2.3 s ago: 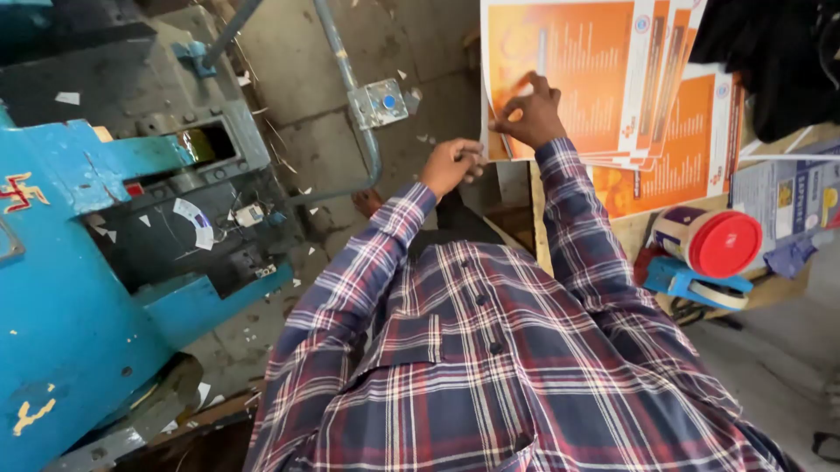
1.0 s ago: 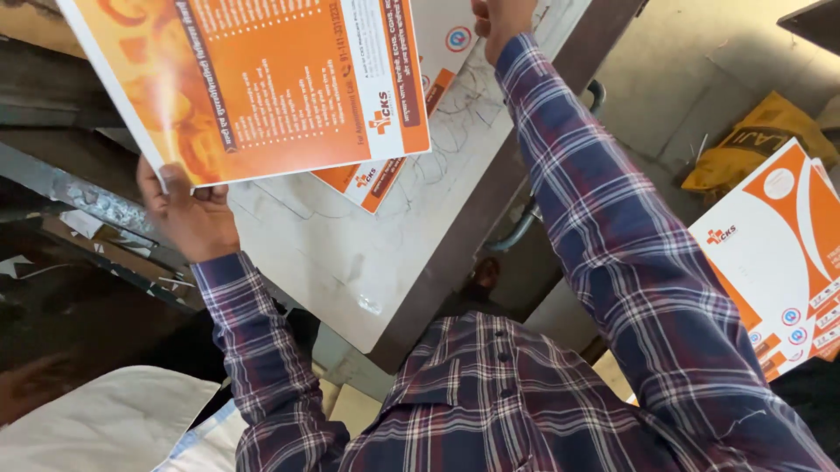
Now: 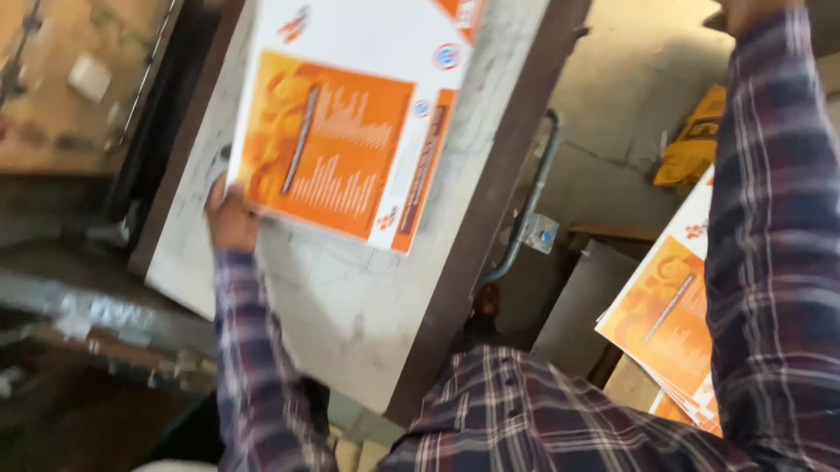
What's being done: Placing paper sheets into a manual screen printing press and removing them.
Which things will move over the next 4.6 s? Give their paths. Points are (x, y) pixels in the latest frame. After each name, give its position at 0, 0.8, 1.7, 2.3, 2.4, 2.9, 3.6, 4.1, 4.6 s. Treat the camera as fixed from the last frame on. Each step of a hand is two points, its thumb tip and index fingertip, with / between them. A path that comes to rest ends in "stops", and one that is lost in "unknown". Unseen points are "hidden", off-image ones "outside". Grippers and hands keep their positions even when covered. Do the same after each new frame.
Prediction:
orange and white printed sheet: (357, 72) (346, 94) hidden hidden hidden hidden (308, 223) (482, 51) hidden
orange and white printed sheet: (676, 282) (676, 282) (769, 312) (783, 246) (756, 210) (357, 183) (217, 109) (247, 36) (278, 38)
left hand: (237, 184)/(237, 168) (218, 181)/(211, 179) (567, 280)/(569, 274) (565, 236)/(570, 226) (536, 211)/(541, 196) (161, 220)/(158, 192) (116, 177)/(116, 160) (143, 152)/(144, 136) (173, 141)/(164, 137)

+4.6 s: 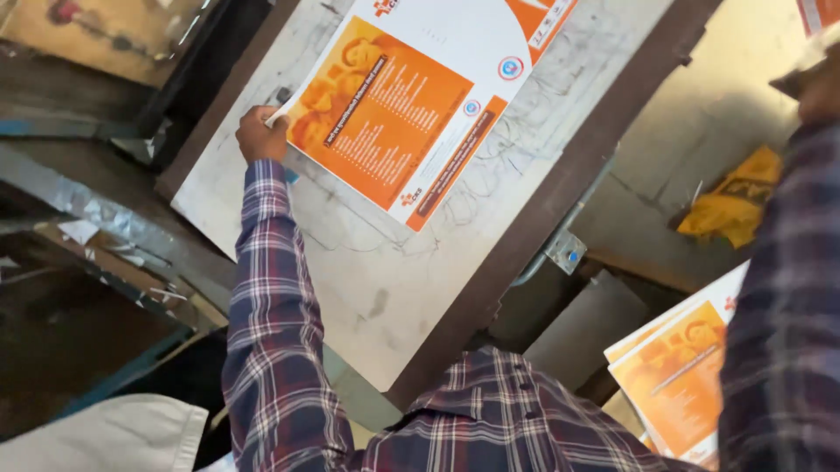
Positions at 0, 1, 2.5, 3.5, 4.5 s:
orange and white printed sheet: (423, 55) (480, 85) hidden (446, 42) hidden
left hand: (280, 117)/(272, 111) (525, 314)/(528, 299) (623, 298)/(636, 275) (163, 91)/(157, 69) (240, 75)/(234, 76)
right hand: (818, 56)/(814, 48) (628, 293)/(648, 289) (673, 382)/(674, 375) outside (637, 126)/(645, 116)

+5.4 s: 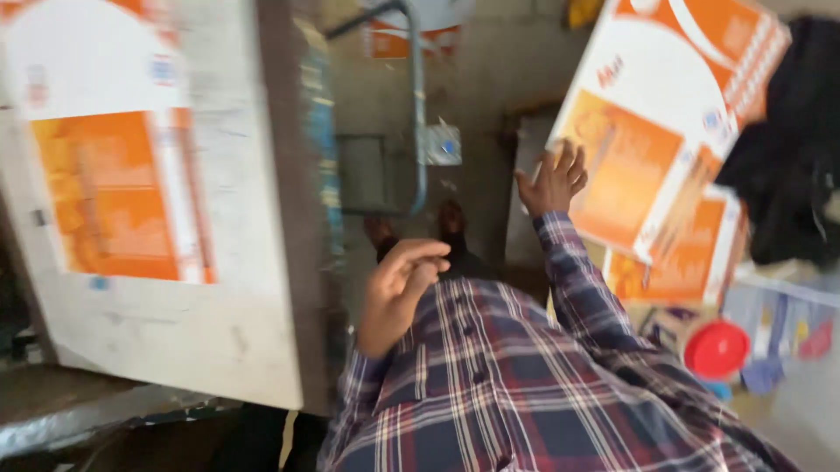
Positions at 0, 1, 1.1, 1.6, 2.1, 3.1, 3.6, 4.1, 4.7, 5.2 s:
orange and white printed sheet: (643, 118) (640, 169) (645, 166) (635, 112) (297, 116) outside (77, 115) (73, 123) outside hidden
orange and white printed sheet: hidden hidden hidden hidden outside outside outside outside outside (598, 145)
left hand: (425, 263)/(434, 244) (531, 225)/(539, 209) (532, 223)/(541, 206) (547, 196)/(543, 174) (145, 313)/(151, 290) (6, 330)/outside (48, 267)/(39, 262) (26, 276)/(18, 281) (294, 292)/(309, 276) (463, 197)/(470, 190)
right hand: (512, 174)/(536, 159) (547, 196)/(557, 193) (543, 195)/(557, 195) (586, 174)/(594, 169) (460, 123)/(455, 112) outside outside (390, 171)/(394, 139) (483, 171)/(514, 157) (514, 179)/(526, 175)

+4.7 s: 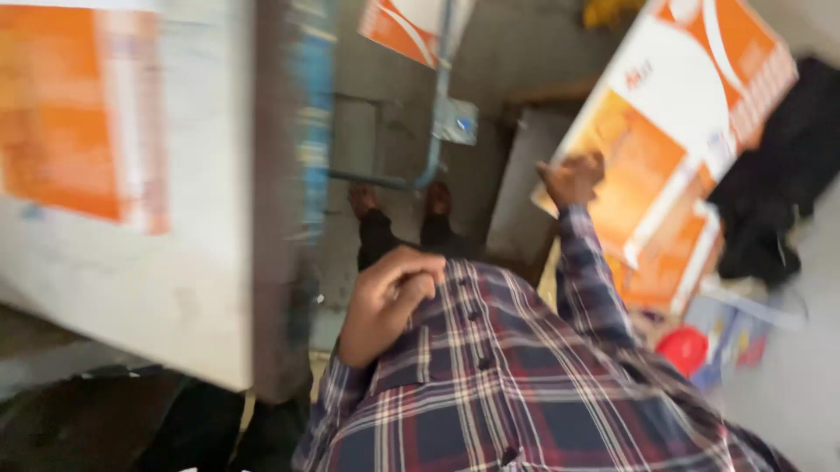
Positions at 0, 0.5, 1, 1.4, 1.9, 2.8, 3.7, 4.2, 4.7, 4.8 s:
orange and white printed sheet: (66, 39) hidden hidden hidden hidden (116, 44) hidden hidden hidden hidden
orange and white printed sheet: (663, 125) (662, 159) (659, 93) outside (156, 123) (47, 105) (186, 41) (158, 50) (95, 42) (95, 42)
left hand: (424, 269)/(432, 254) (526, 192)/(532, 185) (532, 147)/(536, 136) (441, 160)/(440, 130) outside outside (77, 201)/(74, 192) (56, 212)/(42, 218) (197, 311)/(225, 298) (353, 325)/(363, 306)
right hand: (540, 168)/(571, 159) (568, 180)/(579, 178) (641, 168)/(651, 163) (605, 123)/(596, 100) outside outside outside (428, 163)/(441, 123) (544, 178)/(581, 166) (547, 187)/(573, 179)

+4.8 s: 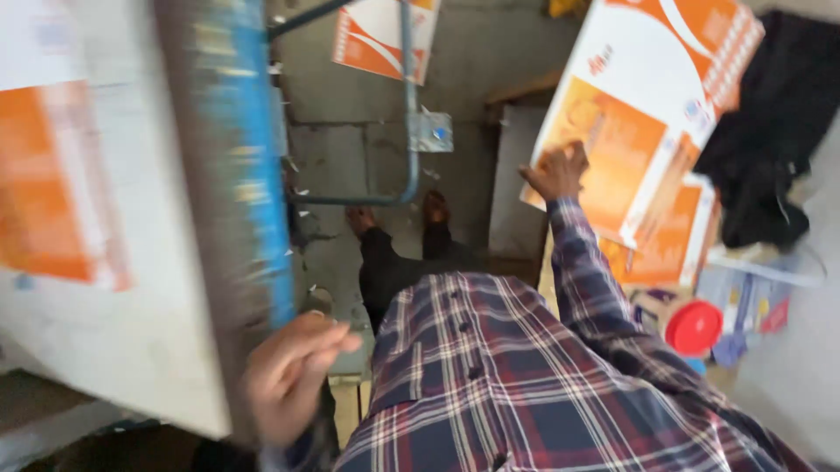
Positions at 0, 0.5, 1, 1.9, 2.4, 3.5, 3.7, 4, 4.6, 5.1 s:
orange and white printed sheet: (33, 92) (33, 92) (33, 92) (33, 92) outside hidden hidden hidden hidden hidden
orange and white printed sheet: (630, 108) (627, 115) (617, 94) outside outside (170, 43) (145, 58) (135, 62) outside hidden
orange and white printed sheet: hidden hidden hidden (567, 85) (567, 85) (567, 85) (567, 85) (567, 85) (567, 85) (707, 8)
left hand: (319, 330)/(330, 310) (480, 184)/(484, 179) (531, 189)/(526, 194) (363, 194)/(352, 163) (19, 354)/(2, 333) (91, 212)/(79, 207) (72, 223)/(53, 225) (59, 239)/(52, 235) (88, 265)/(88, 256) (428, 161)/(431, 152)
right hand: (522, 170)/(547, 158) (541, 173)/(552, 164) (531, 170)/(541, 150) (565, 77)/(569, 49) outside outside (453, 85)/(457, 72) (439, 140)/(446, 110) (532, 130)/(555, 119) (539, 149)/(553, 150)

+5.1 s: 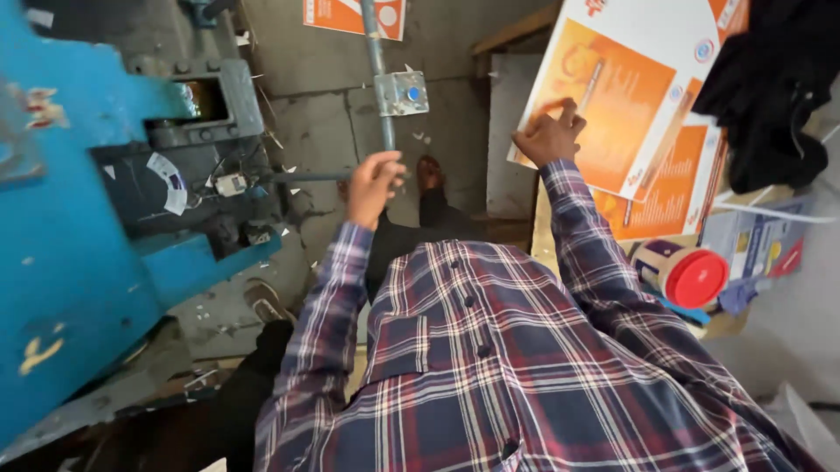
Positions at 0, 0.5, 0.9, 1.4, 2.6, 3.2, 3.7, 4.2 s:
orange and white printed sheet: (630, 55) (659, 38) (356, 54) outside outside (47, 87) (26, 87) hidden
orange and white printed sheet: hidden hidden (586, 61) (586, 61) (586, 61) (586, 61) (586, 61) (642, 42)
left hand: (394, 167)/(398, 156) (526, 146)/(527, 147) (310, 154)/(313, 130) (46, 440)/(33, 414) (33, 327)/(19, 310) (61, 262)/(64, 269) (33, 274)/(5, 272) (346, 198)/(353, 185)
right hand: (517, 137)/(532, 137) (559, 121)/(567, 112) (544, 100)/(540, 96) outside unknown

